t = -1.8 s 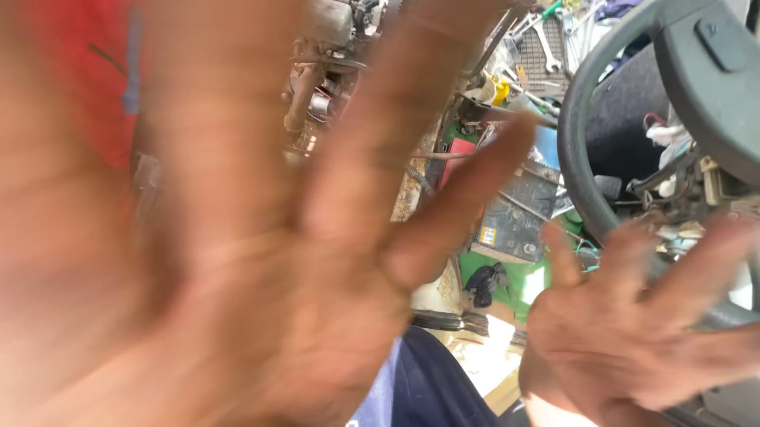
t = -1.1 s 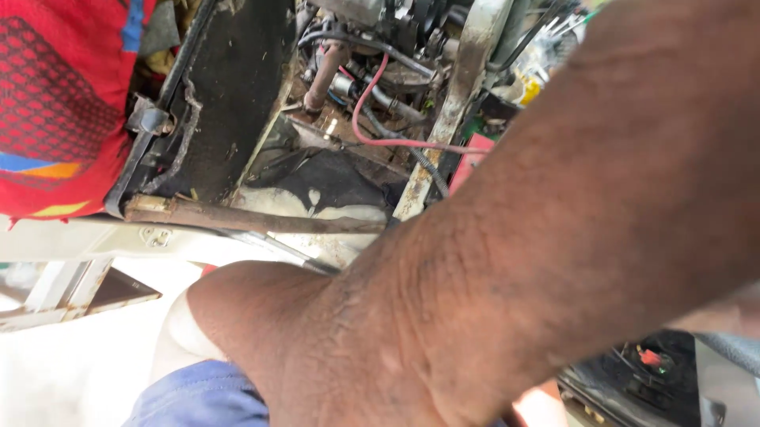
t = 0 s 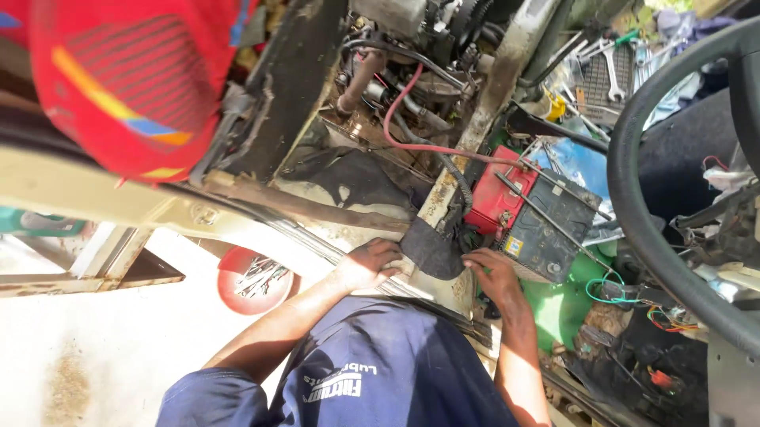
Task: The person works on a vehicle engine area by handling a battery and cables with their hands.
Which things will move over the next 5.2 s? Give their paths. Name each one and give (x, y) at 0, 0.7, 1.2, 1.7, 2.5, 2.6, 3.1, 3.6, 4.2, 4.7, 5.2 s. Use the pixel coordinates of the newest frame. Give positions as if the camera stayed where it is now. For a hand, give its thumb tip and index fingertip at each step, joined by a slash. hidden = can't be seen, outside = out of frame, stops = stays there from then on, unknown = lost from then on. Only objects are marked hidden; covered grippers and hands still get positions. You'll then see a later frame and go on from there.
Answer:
left hand: (397, 274)/(401, 259) (399, 265)/(399, 252) (405, 261)/(402, 250) (413, 252)/(407, 245) (414, 253)/(407, 247) (414, 252)/(407, 248) (411, 254)/(403, 247) (411, 253)/(403, 246) (409, 256)/(402, 248) (400, 258)/(394, 249) (386, 262)/(386, 248)
right hand: (467, 264)/(465, 257) (392, 296)/(387, 288) (399, 297)/(398, 286) (431, 272)/(429, 268) (439, 272)/(435, 267) (437, 274)/(434, 270) (438, 272)/(435, 266) (437, 273)/(434, 265) (438, 272)/(434, 264) (420, 267)/(422, 263) (405, 280)/(403, 273)

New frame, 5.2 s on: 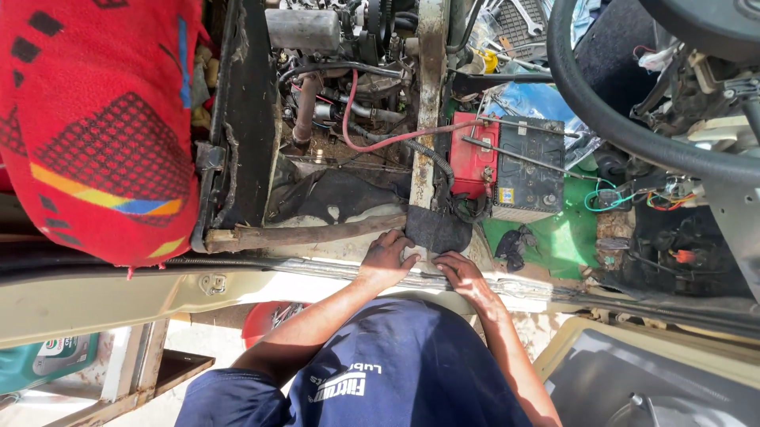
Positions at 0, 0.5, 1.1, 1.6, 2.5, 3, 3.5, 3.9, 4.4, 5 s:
steel T-handle socket wrench: (527, 126) (527, 126) (527, 126) (527, 126) (527, 126) (527, 126) (544, 97) (552, 104) (548, 119) (551, 117)
steel T-handle socket wrench: (530, 160) (530, 160) (530, 160) (530, 160) (530, 160) (530, 160) (539, 130) (557, 134) (557, 141) (560, 145)
left hand: (417, 259)/(410, 247) (420, 257)/(412, 245) (432, 259)/(426, 247) (434, 259)/(425, 246) (516, 199)/(514, 191) (505, 86)/(508, 74) (510, 73)/(512, 57) (539, 84)/(542, 73) (556, 94)/(555, 89) (555, 93)/(558, 86)
right hand: (441, 267)/(435, 262) (453, 238)/(449, 231) (574, 355)/(574, 347) (639, 353)/(650, 345) (552, 182)/(554, 168) (526, 164)/(522, 149) (535, 113)/(544, 94) (535, 112)/(545, 93) (534, 114)/(548, 95) (533, 116)/(545, 101)

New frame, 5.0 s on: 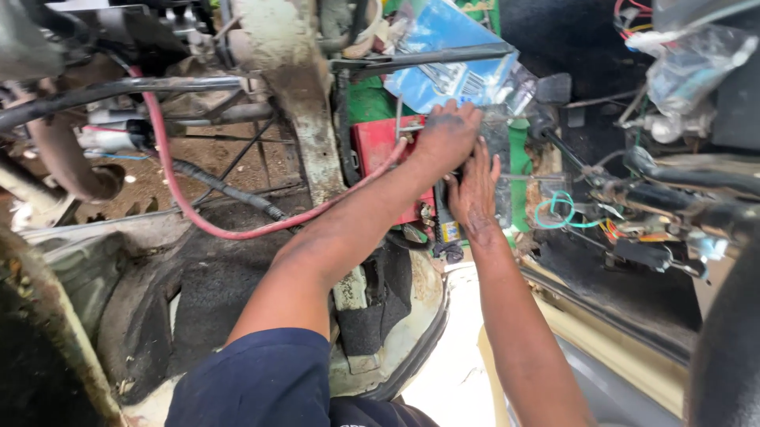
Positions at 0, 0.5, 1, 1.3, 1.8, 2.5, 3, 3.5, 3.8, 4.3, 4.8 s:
steel T-handle socket wrench: (463, 122) (466, 117) (454, 106) (446, 97) (442, 101) (438, 102) (443, 104) (441, 105) (445, 106) (440, 104) (436, 101)
steel T-handle socket wrench: (483, 177) (488, 176) (460, 162) (451, 177) (445, 201) (455, 204) (459, 204) (455, 201) (458, 202) (470, 215) (470, 213)
left hand: (471, 134)/(474, 121) (472, 138)/(479, 119) (463, 128)/(481, 111) (467, 126)/(479, 126) (468, 130)/(481, 125) (488, 140)/(490, 93) (495, 144)/(483, 97) (495, 146)/(482, 100) (497, 147)/(483, 101) (494, 142)/(480, 97) (496, 139)/(479, 96)
right hand: (447, 173)/(459, 146) (451, 178)/(460, 163) (445, 177)/(455, 171) (449, 192)/(456, 184) (454, 219)/(461, 215) (443, 228)/(460, 218) (450, 215)/(459, 210) (443, 197)/(454, 204) (450, 196)/(462, 206) (724, 277)/(667, 257) (726, 277)/(663, 278)

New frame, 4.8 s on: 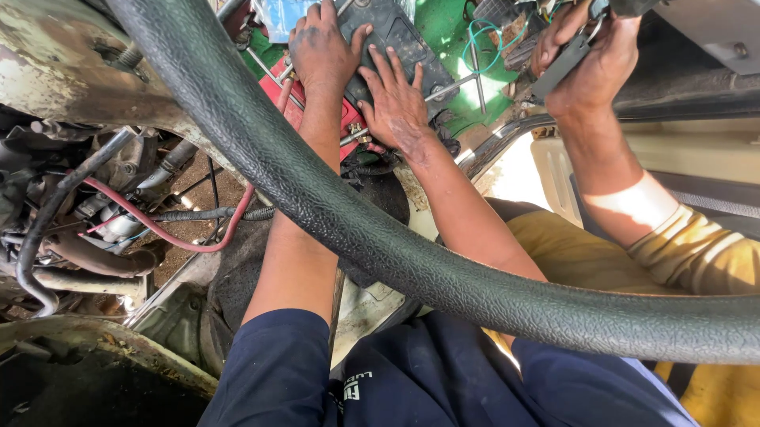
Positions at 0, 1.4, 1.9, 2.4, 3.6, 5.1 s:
steel T-handle socket wrench: (406, 111) (388, 117) (403, 111) (407, 116) (404, 113) (400, 114)
left hand: (369, 28)/outside (358, 29)/(329, 10) (369, 27)/(333, 10) (370, 28)/(336, 11) (372, 26)/(339, 30) (379, 19)/(333, 26)
right hand: (631, 3)/(572, 52) (536, 38)/(507, 57) (357, 109)/(378, 113) (358, 107)/(382, 120) (357, 100)/(376, 112) (637, 23)/(614, 58)

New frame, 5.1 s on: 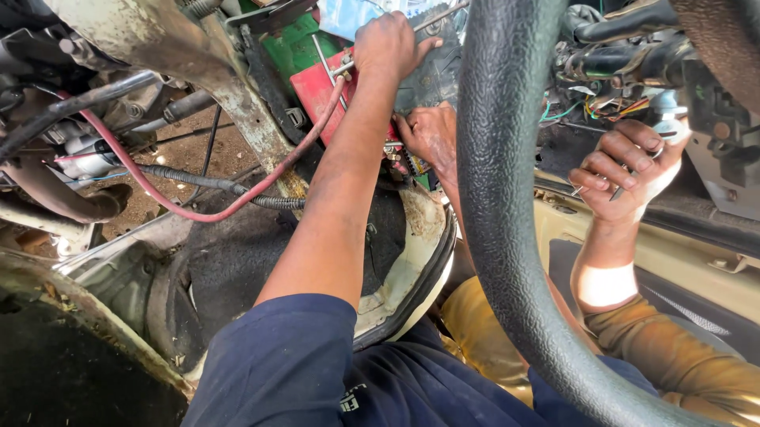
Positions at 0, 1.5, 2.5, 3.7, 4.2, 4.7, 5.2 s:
steel T-handle socket wrench: (401, 37) (399, 40) (387, 54) (396, 54) (360, 62) (414, 44) (407, 40)
steel T-handle socket wrench: (443, 141) (440, 145) (451, 149) (443, 149) (456, 149) (448, 147) (444, 144)
left hand: (442, 42)/(393, 32) (427, 36)/(402, 33) (413, 51)/(408, 25) (428, 49)/(413, 31) (422, 63)/(409, 30) (450, 80)/outside (446, 62)/(404, 27)
right hand: (687, 133)/(661, 158) (398, 119)/(410, 135) (709, 134)/(635, 163) (698, 135)/(622, 163) (700, 136)/(626, 164) (408, 124)/(421, 139) (404, 125)/(416, 143)

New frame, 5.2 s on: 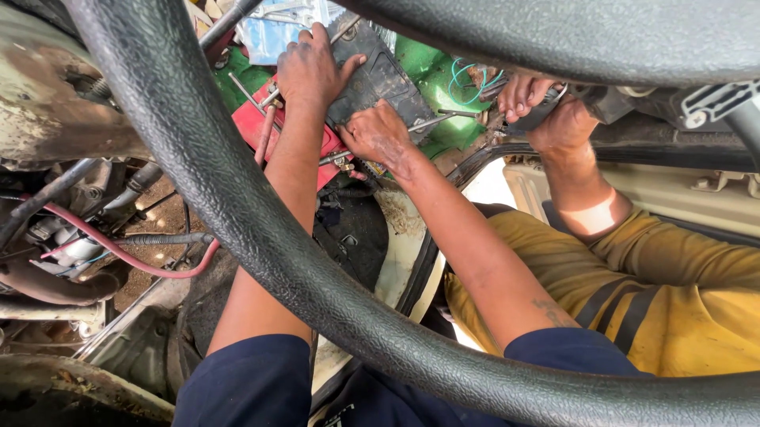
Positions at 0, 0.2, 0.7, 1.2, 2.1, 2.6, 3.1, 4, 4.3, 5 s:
steel T-handle socket wrench: (321, 51) (320, 54) (326, 47) (327, 46) (313, 64) (317, 68) (328, 46) (304, 69) (308, 72) (315, 76)
steel T-handle socket wrench: (387, 138) (387, 138) (387, 137) (390, 136) (398, 136) (405, 135) (395, 136) (383, 134) (383, 135) (389, 142)
left hand: (363, 60)/(315, 40) (365, 59)/(315, 38) (366, 58)/(318, 37) (366, 56)/(318, 38) (333, 51)/(317, 40) (339, 53)/(323, 43) (362, 59)/(316, 41) (354, 55)/(312, 52) (353, 54)/(318, 50) (367, 64)/(320, 46)
right hand: (343, 131)/(360, 144) (342, 131)/(359, 144) (342, 128)/(360, 139) (345, 127)/(362, 141) (455, 94)/(440, 124) (612, 64)/(553, 109) (417, 101)/(416, 111) (340, 126)/(361, 138) (340, 127)/(361, 138) (348, 132)/(362, 143)

